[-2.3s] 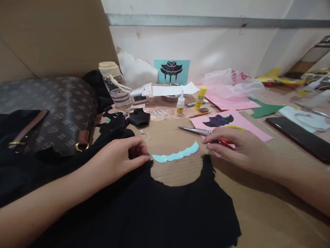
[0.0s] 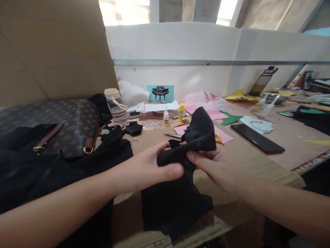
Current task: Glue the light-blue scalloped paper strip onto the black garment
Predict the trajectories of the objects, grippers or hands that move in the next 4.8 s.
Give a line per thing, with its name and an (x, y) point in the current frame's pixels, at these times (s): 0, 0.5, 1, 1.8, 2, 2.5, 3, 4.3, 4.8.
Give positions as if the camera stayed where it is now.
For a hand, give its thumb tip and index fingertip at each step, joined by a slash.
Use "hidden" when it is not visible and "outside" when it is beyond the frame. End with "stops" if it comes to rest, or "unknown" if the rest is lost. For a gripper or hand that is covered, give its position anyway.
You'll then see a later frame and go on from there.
black garment: (168, 189) (157, 193) (150, 193) (140, 179) (137, 172) (140, 168) (142, 165) (148, 166) (145, 150)
left hand: (187, 172)/(188, 153) (152, 184)/(159, 196) (148, 182)/(146, 182) (139, 164)/(136, 173) (136, 156)/(132, 164) (134, 160)/(132, 165) (134, 158)/(134, 159) unknown
right hand: (181, 156)/(175, 156) (212, 144)/(195, 134) (173, 184)/(172, 180) (179, 152)/(178, 157) (178, 148)/(180, 151) (185, 150)/(182, 157) (183, 145)/(181, 150) (182, 148)/(177, 147) (178, 182)/(164, 157)

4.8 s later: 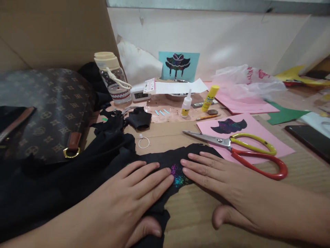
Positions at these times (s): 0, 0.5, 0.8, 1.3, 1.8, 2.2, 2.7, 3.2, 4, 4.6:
black garment: (155, 158) (154, 202) (133, 193) (128, 202) (132, 188) (139, 183) (131, 170) (128, 210) (121, 176) (125, 172)
light-blue scalloped paper strip: hidden hidden (181, 175) (183, 188) (190, 190) (181, 189) (183, 187) (177, 182) (168, 163) (170, 162)
left hand: (163, 223)/(173, 181) (155, 189)/(162, 183) (160, 166)/(156, 169) (134, 185)/(135, 161) outside/(176, 216) outside/(177, 216) outside/(163, 200) (122, 189)/(143, 183) (117, 159)/(129, 145) outside/(186, 195)
right hand: (207, 226)/(183, 173) (199, 190)/(189, 171) (198, 165)/(185, 152) (204, 167)/(190, 154) (224, 215)/(202, 173) (213, 164)/(212, 167) (211, 177)/(204, 163) (208, 148)/(206, 150) (200, 142)/(208, 153) (206, 157)/(196, 147)

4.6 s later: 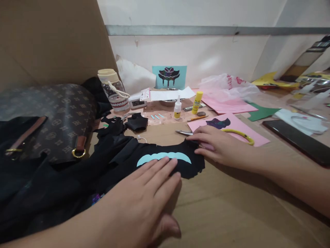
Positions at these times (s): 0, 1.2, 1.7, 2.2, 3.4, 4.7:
black garment: (126, 165) (114, 161) stops
light-blue scalloped paper strip: (164, 156) (171, 158) stops
left hand: (180, 230)/(179, 182) (144, 192)/(155, 170) (150, 194)/(166, 166) (155, 196)/(159, 169) (164, 222)/(166, 170) (157, 186)/(164, 171)
right hand: (195, 150)/(187, 143) (199, 196)/(194, 176) (196, 186)/(186, 169) (200, 174)/(193, 169) (201, 160)/(195, 159) (185, 88)/(181, 92)

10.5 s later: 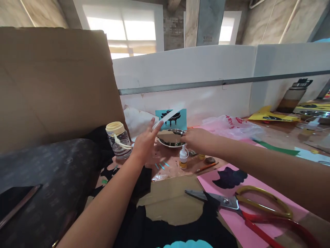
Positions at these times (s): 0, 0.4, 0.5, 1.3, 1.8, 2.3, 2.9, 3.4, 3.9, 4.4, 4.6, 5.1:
steel bowl: (172, 138) (168, 137) (169, 134) (189, 139) (186, 140) (187, 141) (183, 134) (172, 127) (171, 139) (172, 141) stops
white rhinestone sticker sheet: (166, 118) (161, 128) (159, 122) (183, 113) (182, 122) (181, 122) (192, 95) (171, 114) (163, 132) (165, 132) stops
left hand: (149, 140)/(161, 122) (148, 137)/(160, 127) (148, 134)/(157, 125) (184, 148)/(179, 113) (181, 158)/(184, 126) (181, 156)/(186, 128) (170, 118)/(181, 98) (167, 125)/(173, 115) (172, 147)/(171, 139) (171, 151)/(171, 142) (173, 154)/(174, 144) outside
right hand: (186, 147)/(184, 146) (179, 145)/(178, 140) (183, 138)/(184, 138) (224, 141)/(208, 139) (215, 144)/(204, 145) (217, 142)/(205, 142) (220, 147)/(204, 144) (184, 135)/(181, 135) (181, 145)/(179, 139) (206, 176)/(199, 178) (234, 234)/(219, 237) outside

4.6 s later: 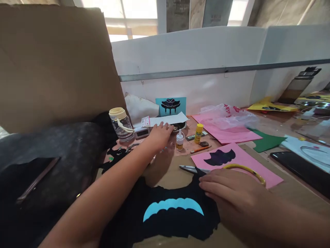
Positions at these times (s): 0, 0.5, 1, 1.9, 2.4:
left hand: (172, 137)/(173, 129) outside/(182, 229) outside/(171, 219) outside/(176, 216) outside/(176, 216)
right hand: (214, 189)/(202, 193) (202, 234)/(194, 220) (203, 237)/(199, 226) (201, 231)/(190, 199) (200, 231)/(198, 204)

